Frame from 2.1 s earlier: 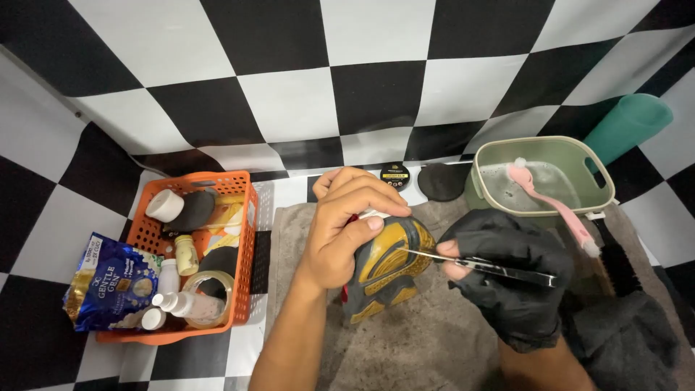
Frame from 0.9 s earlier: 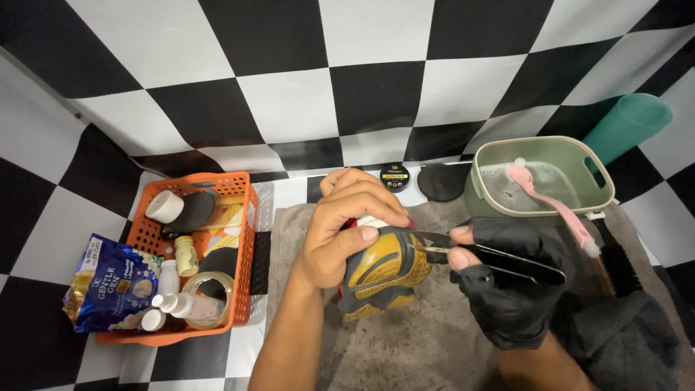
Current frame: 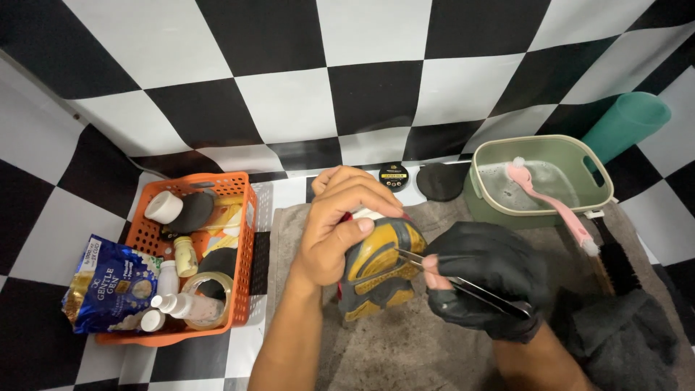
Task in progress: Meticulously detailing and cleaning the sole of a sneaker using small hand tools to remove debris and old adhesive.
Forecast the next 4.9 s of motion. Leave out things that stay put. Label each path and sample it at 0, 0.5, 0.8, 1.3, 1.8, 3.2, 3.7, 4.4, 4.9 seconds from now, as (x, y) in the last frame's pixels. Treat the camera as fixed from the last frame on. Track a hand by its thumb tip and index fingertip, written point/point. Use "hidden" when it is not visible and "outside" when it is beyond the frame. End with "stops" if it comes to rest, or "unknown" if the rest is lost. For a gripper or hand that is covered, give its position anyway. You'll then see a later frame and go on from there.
red and grey sneaker with yellow sole: (380, 264) (373, 253) (372, 244) (372, 253) (374, 255) (369, 252) (371, 258) (366, 274) (329, 341)
metal thread snips with black handle: (462, 283) (433, 279) (405, 282) (437, 259) (449, 253) (443, 264) (462, 261) (502, 223) outside
left hand: (372, 217)/(399, 219) (357, 197)/(385, 191) (358, 191)/(384, 186) (352, 195)/(382, 190) (356, 198)/(386, 193) (349, 195)/(381, 191) (354, 203)/(384, 199) (369, 261)/(360, 206) outside/(298, 317)
right hand: (428, 265)/(429, 267) (398, 281)/(398, 267) (385, 270)/(385, 259) (411, 253)/(414, 243) (420, 241)/(428, 232) (461, 217)/(472, 212) (483, 204)/(490, 201) (487, 211)/(491, 202) outside/(521, 383)

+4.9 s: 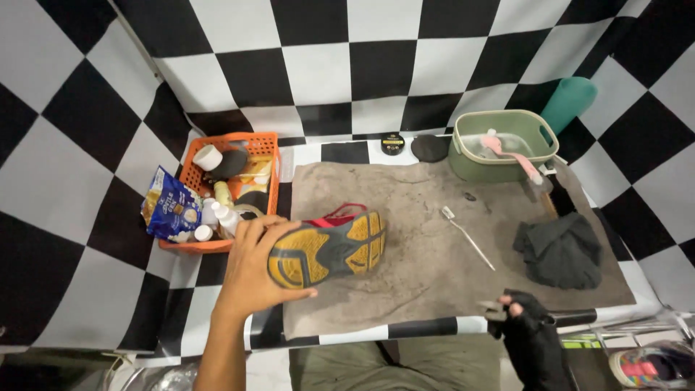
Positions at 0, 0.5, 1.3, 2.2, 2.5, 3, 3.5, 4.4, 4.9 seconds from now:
red and grey sneaker with yellow sole: (328, 248) (370, 247) (383, 261) (388, 263) (392, 268) (393, 244) (379, 254) (405, 258) (404, 258)
metal thread snips with black handle: (502, 312) (497, 332) (426, 304) (399, 317) (439, 309) (479, 316) (439, 298) (427, 309) (426, 308)
left hand: (317, 295)/(299, 225) (371, 296)/(318, 246) (370, 325)/(335, 268) (376, 342)/(346, 273) (376, 342)/(355, 289) (358, 312)/(378, 306) (362, 340)/(326, 282) (379, 313)/(358, 280) (373, 307)/(356, 279)
right hand: (514, 306)/(502, 300) (523, 344)/(508, 329) (428, 310)/(432, 295) (402, 316)/(400, 308) (437, 323)/(444, 303) (482, 323)/(495, 314) (444, 317)/(447, 291) (430, 327)/(447, 319) (420, 327)/(435, 300)

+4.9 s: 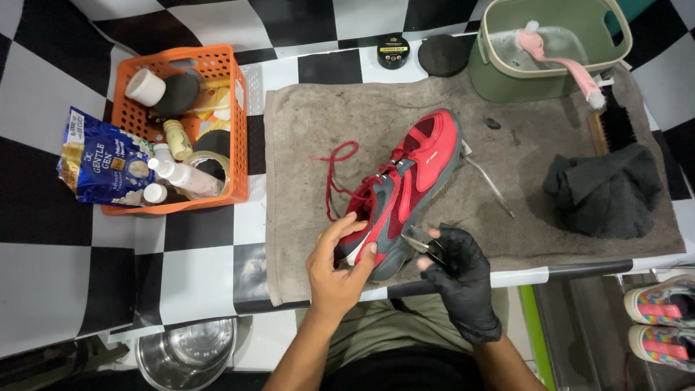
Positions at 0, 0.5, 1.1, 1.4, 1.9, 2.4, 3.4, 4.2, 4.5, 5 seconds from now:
metal thread snips with black handle: (426, 245) (414, 254) (399, 257) (398, 257) (399, 257) (408, 250) (408, 246) (404, 248) (409, 254) (465, 225)
left hand: (371, 244)/(353, 217) (367, 242)/(356, 222) (346, 242)/(346, 224) (348, 245)/(349, 225) (349, 248)/(349, 226) (352, 250)/(350, 227) (363, 256)/(360, 232) (369, 259)/(368, 236) (364, 256)/(361, 233) (346, 247)/(340, 224)
right hand: (419, 264)/(434, 237) (412, 269)/(419, 245) (396, 271)/(407, 255) (394, 271)/(406, 255) (395, 268)/(403, 252) (405, 260)/(414, 246) (405, 259)/(414, 240) (401, 259)/(410, 245) (407, 266)/(414, 249) (459, 236)/(475, 208)

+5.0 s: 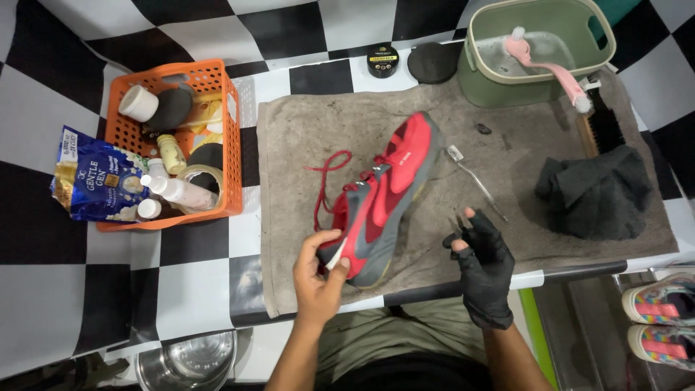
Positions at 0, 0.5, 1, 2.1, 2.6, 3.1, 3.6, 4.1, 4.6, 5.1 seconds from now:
red and grey sneaker with yellow sole: (383, 200) (354, 194) (355, 196) (355, 196) (362, 198) (365, 120) (359, 122) (347, 108) (360, 102) (362, 107)
metal thread snips with black handle: (460, 230) (445, 227) (445, 227) (441, 235) (450, 229) (451, 178) (452, 88) (432, 48) (403, 79) (405, 94)
left hand: (342, 256)/(336, 233) (311, 274)/(297, 235) (325, 303)/(297, 258) (370, 153)/(356, 118) (407, 143)/(401, 127) (411, 130)/(360, 22) (402, 112)/(345, 38) (391, 92)/(336, 21) (374, 141)/(387, 27) (370, 151)/(391, 41)
right hand: (455, 241)/(470, 212) (449, 243)/(447, 223) (450, 243)/(447, 221) (446, 246)/(441, 226) (457, 239)/(447, 223) (531, 152)/(525, 124) (460, 95)/(446, 81) (439, 50)/(416, 38) (395, 108)/(388, 47) (394, 125)/(394, 76)

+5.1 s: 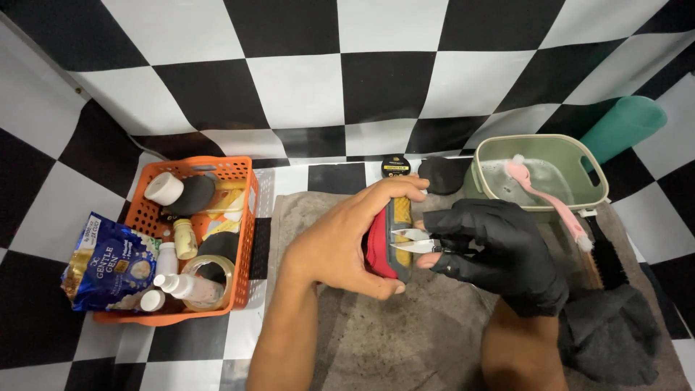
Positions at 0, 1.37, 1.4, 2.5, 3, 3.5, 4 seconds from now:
red and grey sneaker with yellow sole: (388, 239) (380, 254) (380, 254) (390, 243) (383, 230) (380, 226) (378, 224)
metal thread snips with black handle: (432, 242) (441, 251) (441, 251) (434, 256) (428, 242) (415, 227) (406, 226)
left hand: (396, 290)/(424, 200) (394, 320)/(415, 231) (394, 316)/(417, 232) (381, 288)/(430, 219) (379, 268)/(414, 195) (375, 262)/(406, 188) (373, 252)/(400, 182)
right hand: (420, 267)/(423, 226) (427, 261)/(428, 230) (427, 260)/(428, 229) (419, 223)/(424, 201) (420, 240)/(427, 216) (418, 237)/(424, 215) (416, 234)/(421, 215)

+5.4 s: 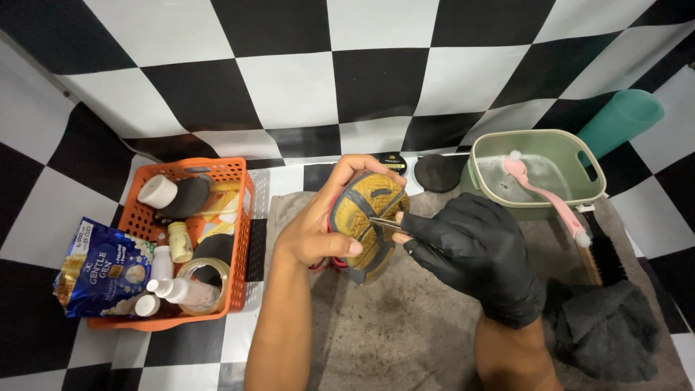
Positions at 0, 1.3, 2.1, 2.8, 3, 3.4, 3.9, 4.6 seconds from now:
metal thread snips with black handle: (395, 225) (399, 220) (377, 248) (393, 221) (398, 217) (406, 224) (399, 216) (417, 200)
left hand: (361, 246)/(385, 174) (341, 171)/(364, 148) (332, 173)/(371, 152) (333, 179)/(376, 157) (334, 180)/(377, 158) (328, 177)/(372, 156) stops
right hand: (401, 231)/(403, 213) (388, 229)/(399, 209) (376, 255)/(372, 232) (390, 236)/(388, 209) (392, 230)/(390, 204) (394, 235)/(393, 209) (395, 228)/(398, 200) (412, 212)/(419, 189)

